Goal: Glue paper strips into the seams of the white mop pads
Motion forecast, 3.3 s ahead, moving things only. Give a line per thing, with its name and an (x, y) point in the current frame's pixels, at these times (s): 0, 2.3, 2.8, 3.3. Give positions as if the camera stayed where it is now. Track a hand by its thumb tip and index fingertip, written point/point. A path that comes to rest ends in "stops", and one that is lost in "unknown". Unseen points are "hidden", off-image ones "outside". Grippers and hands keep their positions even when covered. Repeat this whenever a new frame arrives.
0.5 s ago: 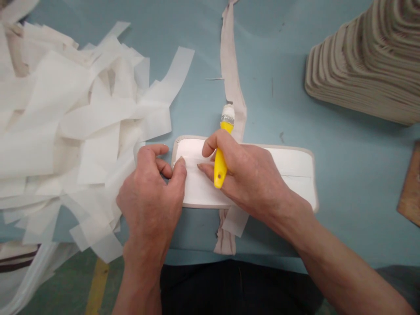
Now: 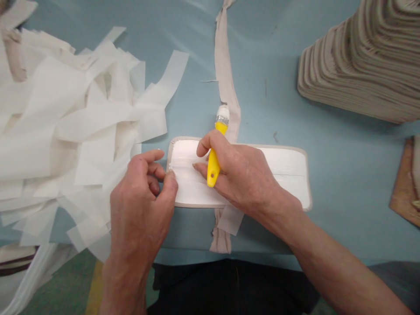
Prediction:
yellow-handled glue brush: (217, 145) (325, 149) (341, 150) (320, 158)
translucent white paper strip: (222, 186) (235, 167) (234, 166) (236, 172)
right hand: (205, 166)/(199, 153) (294, 160)/(297, 163) (306, 161)/(309, 163) (296, 174)/(291, 179)

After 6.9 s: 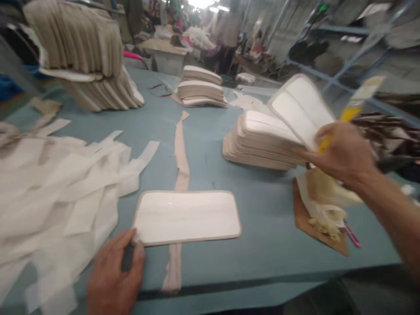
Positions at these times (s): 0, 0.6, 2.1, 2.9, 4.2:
yellow-handled glue brush: (350, 114) (210, 204) (209, 206) (207, 208) (162, 216)
white mop pad with beige trim: (307, 114) (194, 215) (186, 219) stops
left hand: (134, 249)/(133, 235) (120, 252)/(124, 233) (142, 163)/(136, 158) (134, 208)/(134, 201) (140, 244)/(140, 239)
right hand: (287, 146)/(310, 141) (196, 249)/(202, 232) (196, 218)/(194, 217) (208, 196)/(197, 207) (155, 207)/(154, 218)

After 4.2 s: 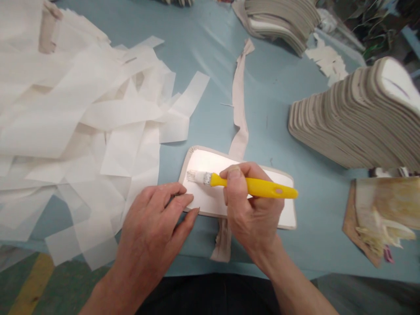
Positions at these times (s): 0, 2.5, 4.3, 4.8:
yellow-handled glue brush: (240, 184) (296, 199) (348, 215) (354, 217)
left hand: (191, 204)/(193, 199) (183, 207)/(186, 196) unknown
right hand: (230, 169)/(222, 182) (296, 192)/(287, 197) (343, 207)/(332, 211) (354, 211)/(340, 213)

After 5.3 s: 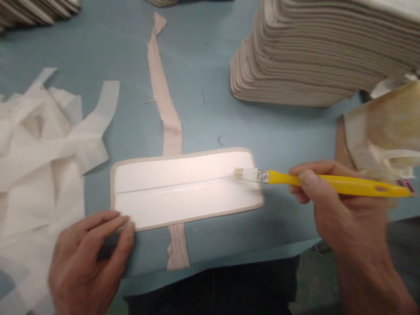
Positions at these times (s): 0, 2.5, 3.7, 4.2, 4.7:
yellow-handled glue brush: (308, 181) (217, 196) (255, 184) (250, 203) (194, 302)
translucent white paper strip: (79, 129) (79, 129) (87, 129) hidden (151, 261)
right hand: (293, 172)/(286, 178) (210, 191)/(207, 200) (252, 183)/(236, 186) (238, 206)/(218, 203) (159, 302)/outside

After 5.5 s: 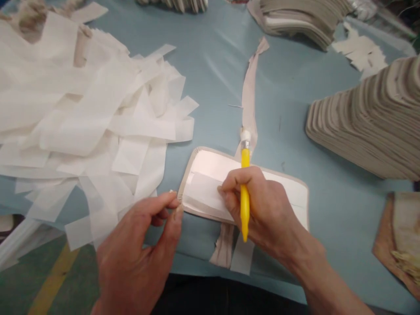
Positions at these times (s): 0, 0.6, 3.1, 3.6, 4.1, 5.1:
yellow-handled glue brush: (245, 182) (228, 166) (312, 181) (330, 188) (367, 196) (315, 187)
translucent white paper strip: (231, 203) (229, 197) (250, 187) (251, 187) (267, 193) (267, 193)
left hand: (171, 209)/(172, 200) (180, 189)/(178, 174) unknown
right hand: (233, 189)/(225, 192) (220, 178)/(211, 174) (285, 184)/(289, 187) (296, 191)/(303, 193) (313, 199)/(318, 199) (287, 198)/(287, 199)

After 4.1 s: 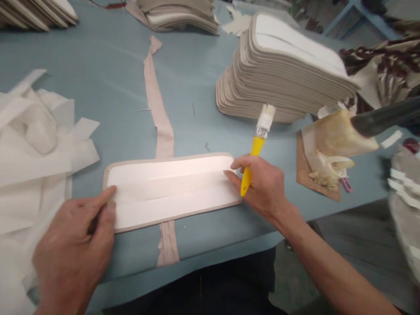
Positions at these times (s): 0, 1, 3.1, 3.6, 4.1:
yellow-handled glue brush: (256, 151) (225, 160) (318, 38) (331, 38) (387, 14)
white mop pad with beige trim: (299, 45) (299, 45) (299, 45) (290, 50) (307, 70)
right hand: (229, 169)/(231, 168) (209, 179)/(213, 179) (294, 75)/(298, 69) (290, 89)/(306, 67) (285, 127)/(311, 95)

